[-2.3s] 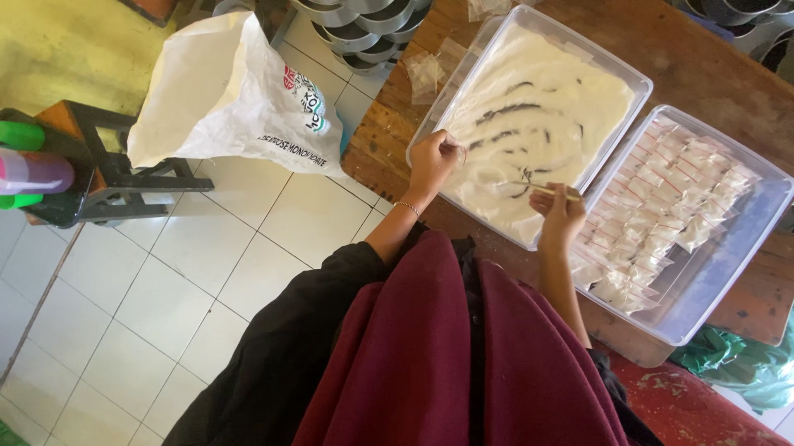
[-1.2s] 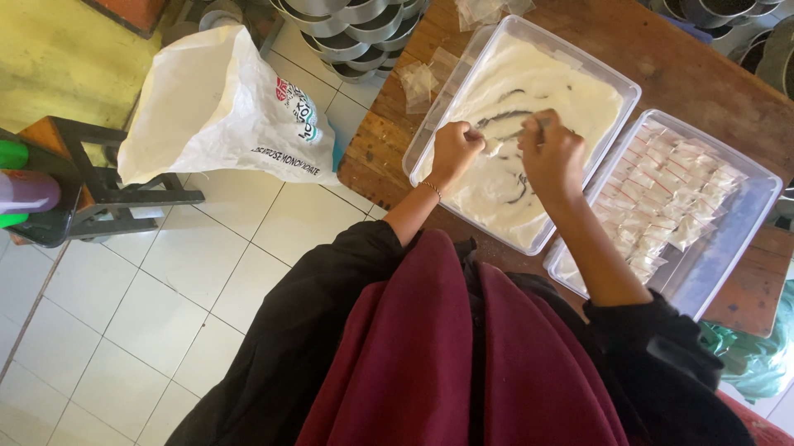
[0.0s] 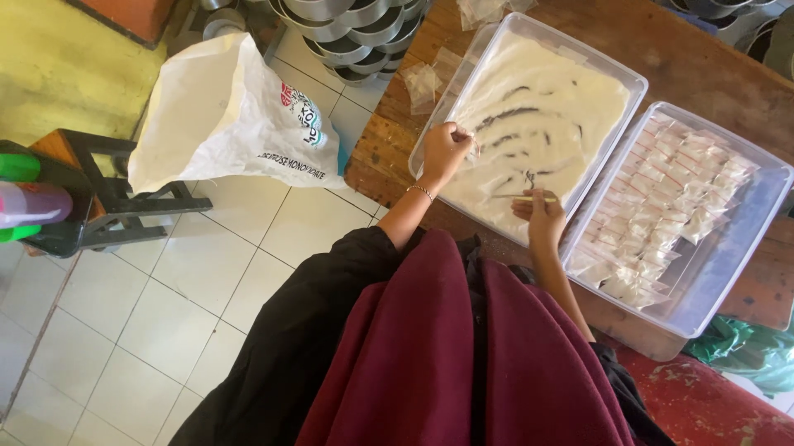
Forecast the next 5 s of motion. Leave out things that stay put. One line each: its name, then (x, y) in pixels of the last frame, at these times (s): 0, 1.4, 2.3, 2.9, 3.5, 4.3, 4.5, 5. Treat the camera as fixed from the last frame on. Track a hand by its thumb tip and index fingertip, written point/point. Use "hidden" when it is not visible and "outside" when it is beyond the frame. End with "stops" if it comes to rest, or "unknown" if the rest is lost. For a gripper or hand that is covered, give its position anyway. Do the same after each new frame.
metal spoon: (516, 196) (519, 140) (523, 185) (509, 218) stops
small clear zip bag: (470, 147) (489, 148) (483, 148) (494, 153) (499, 163) (503, 161) (505, 160) (509, 159)
left hand: (471, 138)/(469, 140) (491, 146)/(488, 142) (481, 137)/(476, 137) (494, 141)/(491, 145) (496, 151)/(498, 147) (504, 147)/(507, 146) (504, 144)/(510, 146) (513, 145)/(512, 142)
right hand: (539, 189)/(526, 193) (540, 121)/(537, 123) (517, 199)/(517, 199) (505, 179)/(521, 164) (516, 156)/(516, 154) (517, 152)/(514, 153) (522, 153)/(519, 151) (522, 158)/(519, 155)

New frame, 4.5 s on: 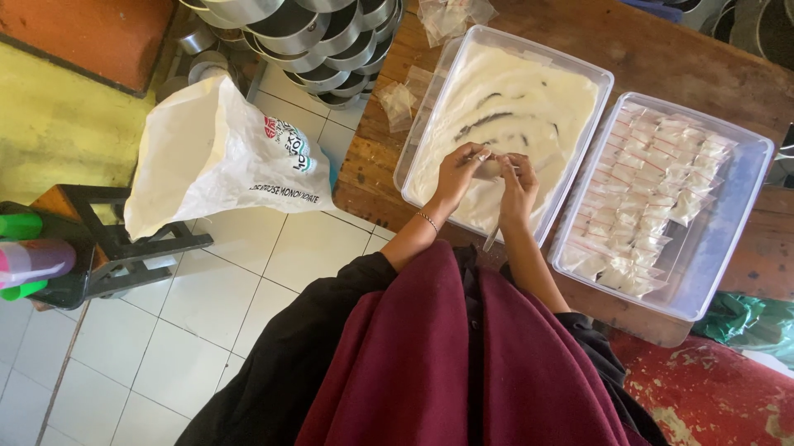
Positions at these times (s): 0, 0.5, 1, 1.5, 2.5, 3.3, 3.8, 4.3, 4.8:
small clear zip bag: (489, 167) (493, 166) (538, 180) (610, 210) (654, 208) hidden hidden hidden hidden
small clear zip bag: hidden hidden hidden hidden hidden hidden hidden (368, 111) (379, 126)
left hand: (486, 152)/(492, 154) (495, 152)/(493, 149) (543, 167)/(538, 162) (611, 198)/(608, 194) (647, 215)/(643, 196) (501, 127)/(512, 118) (361, 165)/(364, 161) (347, 179)/(352, 177) (351, 179)/(354, 176)
right hand: (504, 159)/(501, 158) (505, 164)/(502, 161) (555, 172)/(551, 171) (615, 213)/(614, 207) (653, 216)/(659, 211) (533, 134)/(534, 116) (387, 139)/(380, 128) (379, 137)/(369, 114) (384, 127)/(388, 124)

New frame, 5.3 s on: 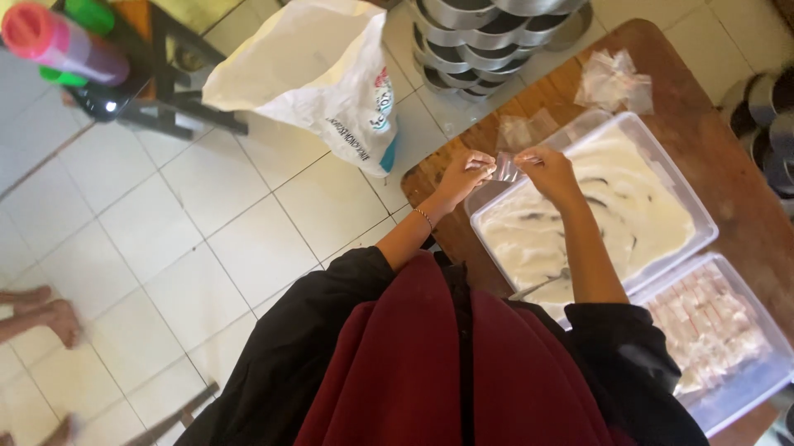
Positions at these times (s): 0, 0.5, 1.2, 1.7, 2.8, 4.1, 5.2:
metal spoon: (541, 285) (541, 285) (541, 285) (541, 285) (541, 285) (594, 274) (605, 262)
small clear zip bag: (505, 168) (545, 203) (585, 244) (581, 249) (586, 248) (547, 190) (560, 210)
left hand: (492, 168)/(492, 161) (542, 197)/(540, 198) (588, 239)/(583, 237) (584, 247)/(580, 245) (586, 246)/(577, 240) (547, 186)/(547, 187) (565, 208)/(557, 206)
right hand: (518, 163)/(518, 159) (556, 207)/(561, 200) (588, 251)/(599, 245) (587, 256)/(589, 251) (596, 256)/(594, 256) (622, 287)/(619, 282) (657, 286)/(644, 278)

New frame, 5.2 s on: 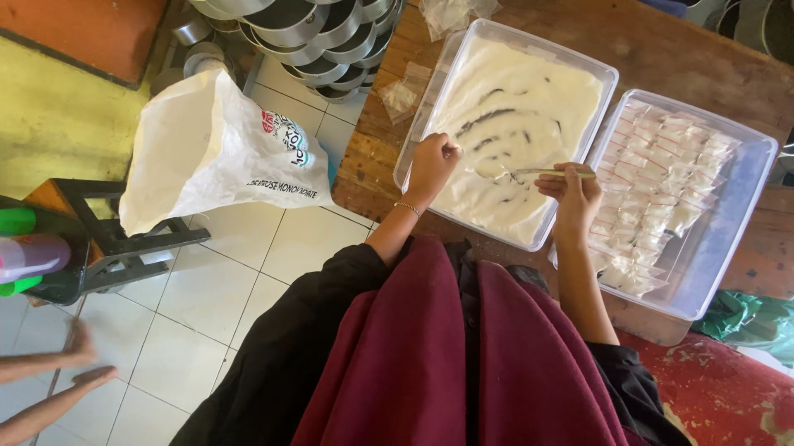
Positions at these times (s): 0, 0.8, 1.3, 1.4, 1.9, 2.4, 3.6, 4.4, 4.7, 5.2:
metal spoon: (536, 172) (497, 134) (481, 131) (480, 132) (496, 137) (520, 150) (523, 169) (490, 135) (479, 140) (512, 189)
small clear zip bag: (457, 154) (474, 150) (477, 149) (478, 150) (489, 150) (466, 143) (457, 153) (473, 153) stops
left hand: (459, 149)/(452, 152) (467, 144)/(463, 147) (476, 143)/(471, 144) (477, 144)/(473, 146) (483, 144)/(480, 144) (459, 132)/(457, 134) (457, 148)/(449, 148) (471, 143)/(465, 146) stops
right hand: (572, 167)/(559, 167) (511, 116)/(507, 119) (487, 130)/(490, 122) (487, 129)/(490, 122) (502, 122)/(506, 122) (557, 135)/(539, 143) (582, 151)/(553, 162) (506, 112)/(498, 119) (483, 114)/(485, 122) (498, 211)/(511, 204)

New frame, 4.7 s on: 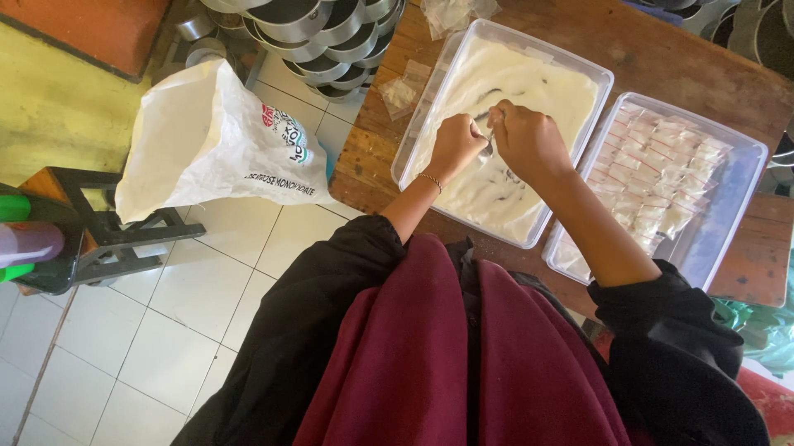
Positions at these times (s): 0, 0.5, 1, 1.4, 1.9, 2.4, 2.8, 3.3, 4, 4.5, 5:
metal spoon: (490, 136) (518, 190) (496, 218) stops
small clear zip bag: (483, 151) (477, 148) (497, 164) (505, 174) (510, 179) (514, 178) (542, 186) (619, 207) (647, 230) hidden hidden
left hand: (479, 139)/(474, 141) (478, 139)/(471, 138) (495, 151)/(489, 150) (511, 161)/(508, 158) (513, 163)/(511, 163) (519, 161)/(517, 159) (549, 170)/(549, 171) (623, 189)/(626, 193) (626, 230)/(635, 226) (590, 181)/(602, 175) (415, 163)/(420, 152)
right hand: (495, 110)/(497, 119) (504, 210)/(517, 204) (504, 197)/(515, 186) (519, 171)/(521, 168) (528, 168)/(527, 168) (527, 169)/(524, 169) (558, 177)/(553, 177) (642, 208)/(633, 209) (650, 238)/(658, 234) (648, 200)/(666, 183) (440, 156)/(435, 140)

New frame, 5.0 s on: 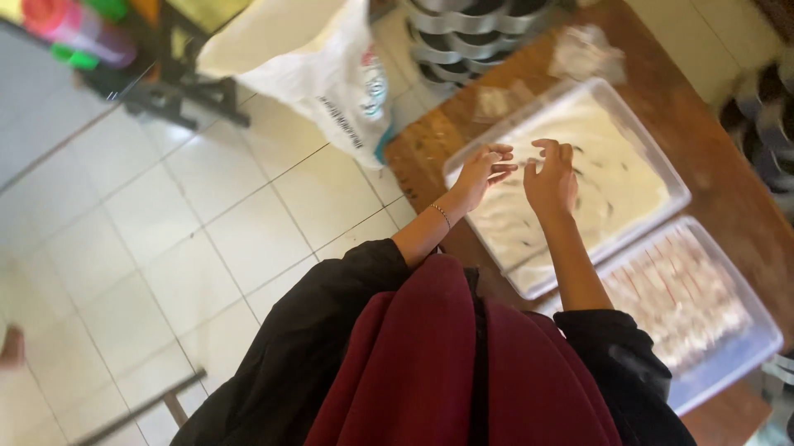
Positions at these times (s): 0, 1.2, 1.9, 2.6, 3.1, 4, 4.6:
metal spoon: (528, 260) (528, 260) (528, 260) (528, 260) (528, 260) (528, 260) (527, 239)
small clear zip bag: hidden (488, 106) (517, 121) (521, 181) (535, 190) (527, 208) (491, 180)
left hand: (499, 157)/(508, 150) (403, 144)/(412, 138) (457, 145)/(468, 142) (510, 177)/(511, 174) (525, 201)/(522, 197) (519, 204)/(527, 200) (494, 181)/(498, 177)
right hand: (530, 161)/(536, 145) (491, 109)/(502, 91) (513, 120)/(527, 109) (537, 187)/(545, 184) (533, 203)/(534, 201) (528, 216)/(531, 214) (496, 248)/(496, 240)

